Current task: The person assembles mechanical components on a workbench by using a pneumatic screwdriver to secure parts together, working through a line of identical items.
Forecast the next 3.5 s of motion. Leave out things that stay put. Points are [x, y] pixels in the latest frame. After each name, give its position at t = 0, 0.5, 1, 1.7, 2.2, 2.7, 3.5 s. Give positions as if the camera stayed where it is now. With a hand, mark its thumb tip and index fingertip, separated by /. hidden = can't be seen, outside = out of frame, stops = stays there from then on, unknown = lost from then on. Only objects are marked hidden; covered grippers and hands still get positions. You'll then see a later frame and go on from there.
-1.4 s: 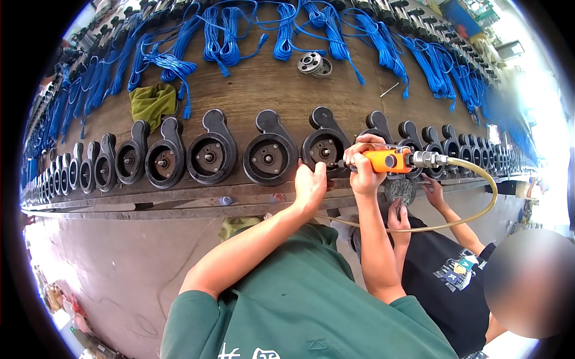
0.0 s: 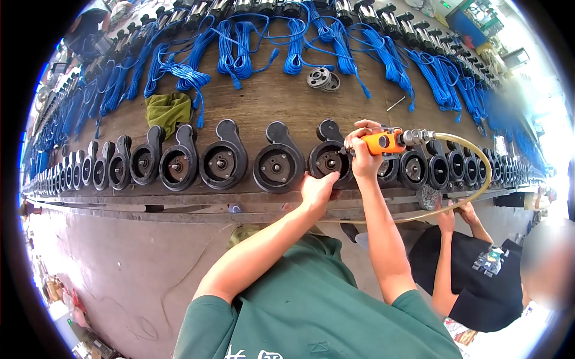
orange pneumatic screwdriver: [385, 143] [376, 137] [383, 140] [370, 134] [445, 187] [439, 175] [422, 165]
left hand: [338, 173]/[333, 171] [342, 172]/[338, 173] [357, 193]/[351, 205] [334, 176]/[336, 182] [370, 174]/[379, 155] [370, 170]/[381, 152] [368, 177]/[369, 159]
right hand: [355, 138]/[358, 126] [353, 137]/[357, 124] [359, 137]/[364, 123] [351, 128]/[357, 120] [423, 171]/[429, 163] [419, 162]/[424, 156] [400, 154]/[406, 148]

